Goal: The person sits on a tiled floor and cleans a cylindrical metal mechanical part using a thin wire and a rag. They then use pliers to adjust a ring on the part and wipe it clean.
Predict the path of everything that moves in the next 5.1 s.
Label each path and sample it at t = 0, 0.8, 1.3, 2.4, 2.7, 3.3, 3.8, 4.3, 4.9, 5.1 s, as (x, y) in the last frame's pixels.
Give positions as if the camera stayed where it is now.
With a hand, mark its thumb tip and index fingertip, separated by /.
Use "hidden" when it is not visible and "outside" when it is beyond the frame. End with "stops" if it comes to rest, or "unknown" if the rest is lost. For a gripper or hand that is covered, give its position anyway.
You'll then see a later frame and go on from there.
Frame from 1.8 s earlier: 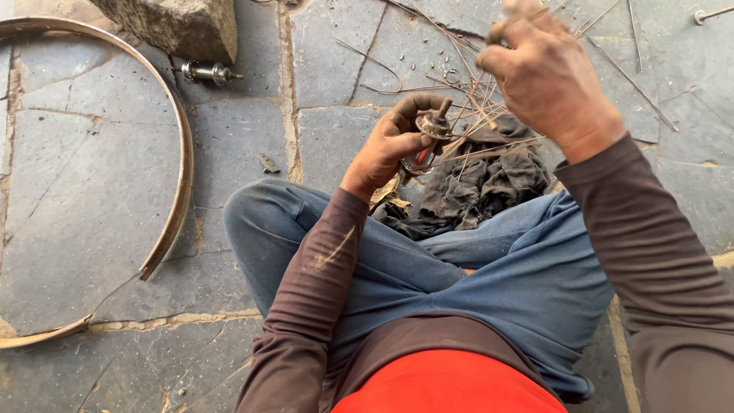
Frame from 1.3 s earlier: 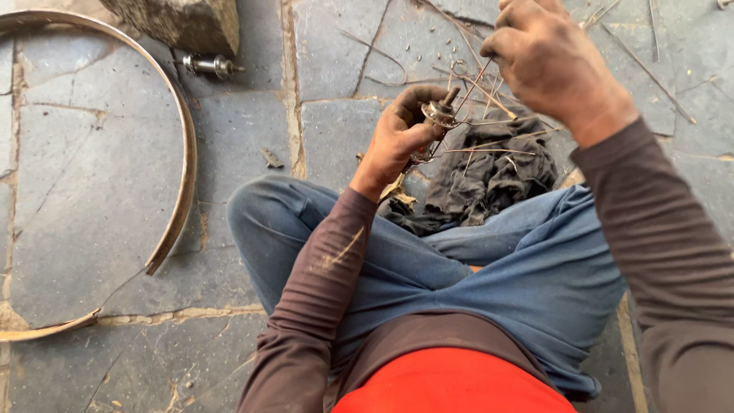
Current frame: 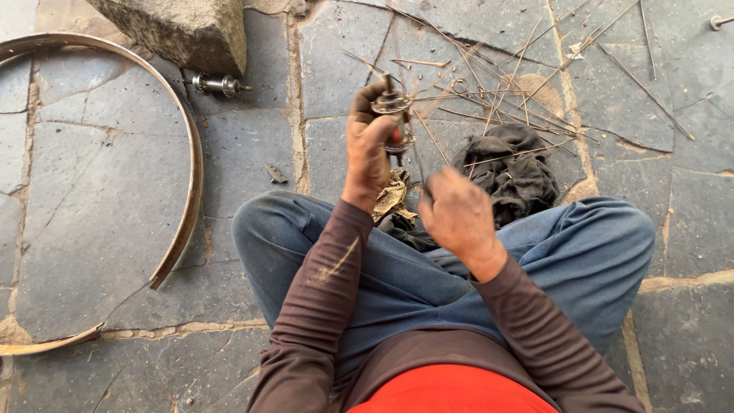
metal bicycle wheel hub: (393, 120) (374, 119) (318, 100) (399, 133) (401, 131) (399, 127) (406, 148) (389, 139) (354, 125) (361, 127)
thin rusty wire spoke: (419, 161) (416, 184) hidden hidden hidden hidden hidden hidden hidden hidden
thin rusty wire spoke: hidden hidden hidden (497, 187) (516, 225) (499, 173) (469, 168) (415, 124) (341, 73) (352, 66)
left hand: (395, 118)/(386, 85) (366, 115)/(362, 76) (307, 94)/(296, 62) (419, 118)/(416, 119) (420, 115)/(416, 120) (418, 119)/(407, 115) (433, 136)/(422, 137) (387, 112)/(396, 120) (335, 97)/(355, 91) (339, 99)/(357, 94)
right hand: (424, 192)/(433, 195) (460, 228)/(465, 200) (462, 215)/(455, 206) (436, 134)/(446, 131) (423, 203)/(437, 192) (442, 207)/(465, 170) (501, 164)/(509, 158) (433, 85)/(431, 98) (426, 150)/(426, 144) (385, 168)/(387, 158)

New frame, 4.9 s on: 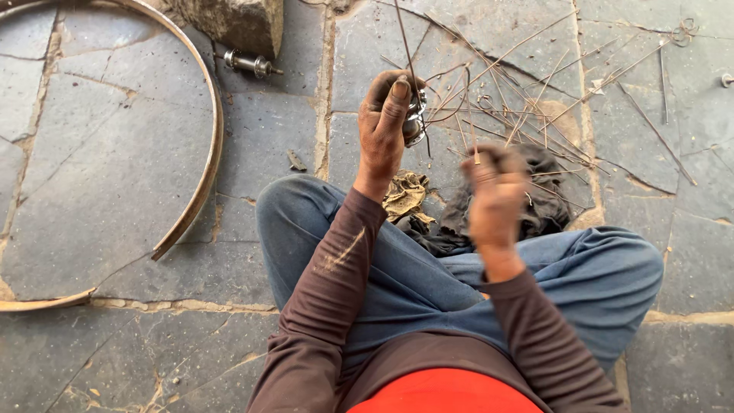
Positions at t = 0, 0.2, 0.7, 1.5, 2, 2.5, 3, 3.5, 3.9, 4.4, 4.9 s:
metal bicycle wheel hub: (412, 117) (417, 120) (366, 97) (401, 113) (420, 128) (447, 138) (452, 148) (471, 159) (445, 142) (441, 125) (448, 131)
thin rusty wire spoke: hidden hidden (454, 17) (526, 44) (533, 152) (538, 155) (535, 181) (545, 192) (502, 186) (523, 138) (480, 65)
left hand: (401, 86)/(417, 84) (403, 89)/(418, 87) (327, 77)/(358, 65) (367, 80)/(396, 78) (390, 97)/(423, 98) (447, 110)/(456, 120) (470, 120)/(464, 126) (489, 141)/(482, 151) (457, 111)/(453, 121) (447, 96)/(449, 100) (439, 100)/(455, 102)
right hand: (476, 152)/(475, 146) (427, 165)/(430, 156) (473, 197)/(479, 199) (446, 189)/(445, 177) (482, 183)/(478, 165) (478, 190)/(507, 175) (465, 178)/(481, 156) (502, 102)/(504, 110) (465, 176)/(477, 153) (588, 138)/(594, 142) (495, 77)/(500, 80)

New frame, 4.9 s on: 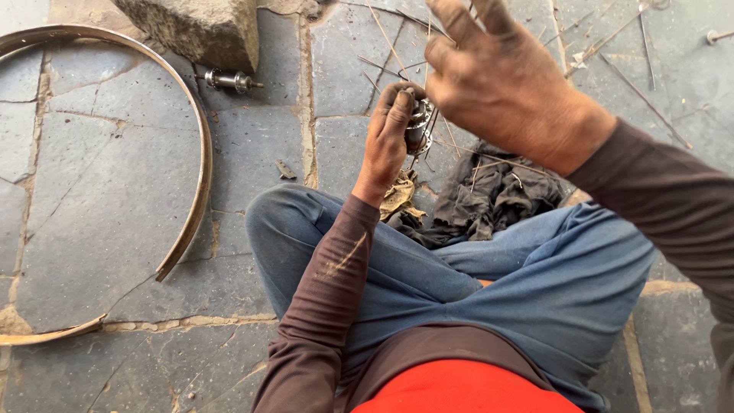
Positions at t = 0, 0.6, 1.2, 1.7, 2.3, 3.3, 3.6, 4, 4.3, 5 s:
metal bicycle wheel hub: (417, 124) (365, 104) (333, 98) (382, 118) (368, 128) (434, 135) (416, 145) (410, 149) (404, 143) (408, 148)
thin rusty wire spoke: (429, 57) (338, 36) hidden hidden hidden hidden hidden hidden hidden hidden
thin rusty wire spoke: hidden hidden hidden hidden hidden (468, 113) (448, 109) (378, 48) (354, 56) (370, 73)
left hand: (404, 96)/(421, 95) (318, 90)/(345, 79) (270, 90)/(303, 79) (328, 90)/(360, 90) (313, 89)/(366, 67) (430, 118)/(450, 96) (407, 96)/(429, 102) (383, 98)/(415, 101) (368, 89)/(407, 94) (390, 103)/(406, 98)
right hand: (445, 67)/(450, 69) (413, 168)/(425, 153) (478, 179)/(485, 173) (459, 166)/(468, 142) (515, 155)/(530, 135) (497, 62)/(484, 66) (465, 89)/(466, 91) (417, 129)/(416, 113) (436, 115)/(439, 103) (432, 156)/(433, 144)

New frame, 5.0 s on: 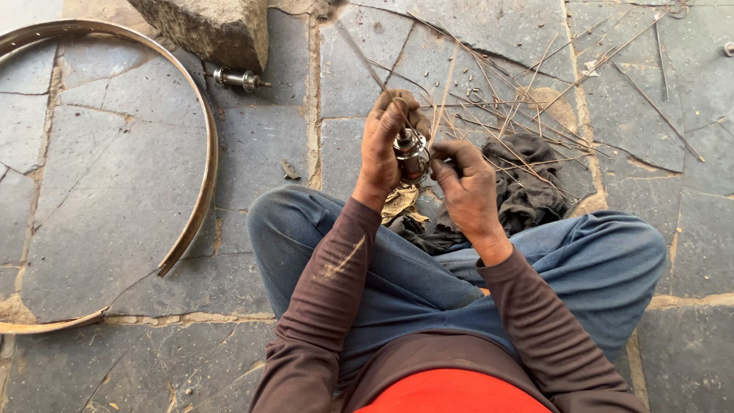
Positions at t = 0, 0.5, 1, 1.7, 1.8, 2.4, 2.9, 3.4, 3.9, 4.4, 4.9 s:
metal bicycle wheel hub: (412, 155) (402, 154) (401, 151) (409, 153) (415, 157) (426, 152) (432, 154) (426, 151) (422, 145) (404, 141) (346, 122)
thin rusty wire spoke: (376, 78) (382, 98) (469, 155) hidden hidden hidden hidden hidden hidden hidden hidden
bent rusty wire spoke: (446, 92) (443, 98) (452, 93) (491, 98) (509, 94) (493, 158) (479, 103) (551, 145) hidden hidden hidden
left hand: (395, 110)/(411, 105) (375, 99)/(400, 103) (358, 94)/(391, 97) (358, 92)/(399, 103) (369, 93)/(408, 108) (392, 100)/(415, 118) (408, 107)/(433, 121) (417, 97)/(430, 112) (384, 100)/(413, 113) (341, 96)/(386, 109) (262, 97)/(312, 96)
right hand: (436, 163)/(437, 151) (435, 170)/(437, 161) (444, 177)/(443, 168) (509, 151)/(498, 147) (491, 154)/(475, 148) (478, 163)/(474, 159) (485, 145)/(460, 142) (508, 149)/(499, 142) (465, 163)/(474, 141) (454, 160)/(474, 142) (500, 151)/(499, 142)

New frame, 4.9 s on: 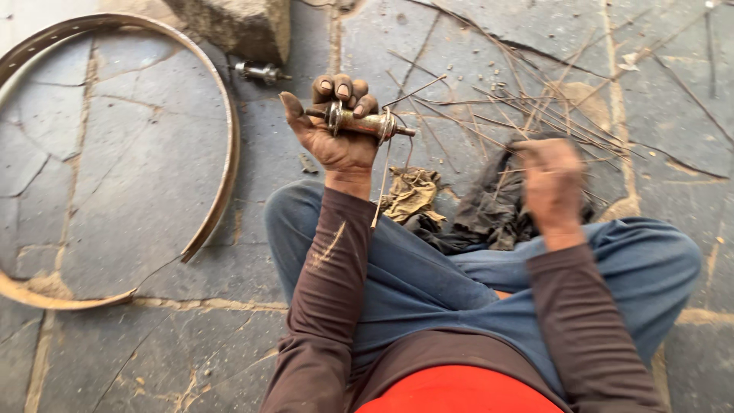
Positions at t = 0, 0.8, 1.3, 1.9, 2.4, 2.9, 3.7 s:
metal bicycle wheel hub: (360, 122) (400, 136) (408, 138) (461, 140) (379, 103) (293, 115) (309, 103)
dark grey rag: (499, 201) (499, 201) (499, 201) (499, 201) (499, 201) (523, 179) (518, 153)
left hand: (278, 96)/(326, 95) (329, 94)/(377, 98) (340, 94)/(389, 101) (432, 110)/(473, 89) (344, 91)/(370, 84) (247, 100)/(268, 113) (280, 113)/(300, 93)
right hand: (521, 153)/(521, 143) (462, 188)/(462, 155) (455, 195)/(447, 195) (550, 161)/(531, 180) (557, 155)/(554, 158) (481, 202)/(481, 196) (496, 164)/(503, 150)

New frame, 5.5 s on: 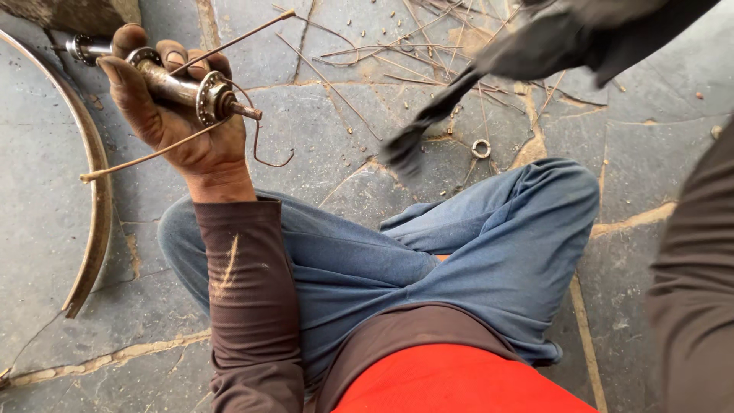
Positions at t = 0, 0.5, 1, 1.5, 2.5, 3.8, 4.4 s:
metal bicycle wheel hub: (178, 86) (171, 90) (209, 92) (298, 101) (329, 79) (348, 71) (347, 71)
dark grey rag: hidden (684, 4) (709, 230) (625, 198) stops
ring-shaped metal spoke key: (481, 149) (481, 149) (481, 149) (481, 149) (437, 104) (420, 83) (419, 89)
left hand: (107, 75)/(140, 50) (103, 74)/(127, 41) (144, 71)/(171, 44) (259, 61)/(271, 53) (317, 48)/(317, 41) (355, 55)/(336, 41) (356, 54)/(334, 36)

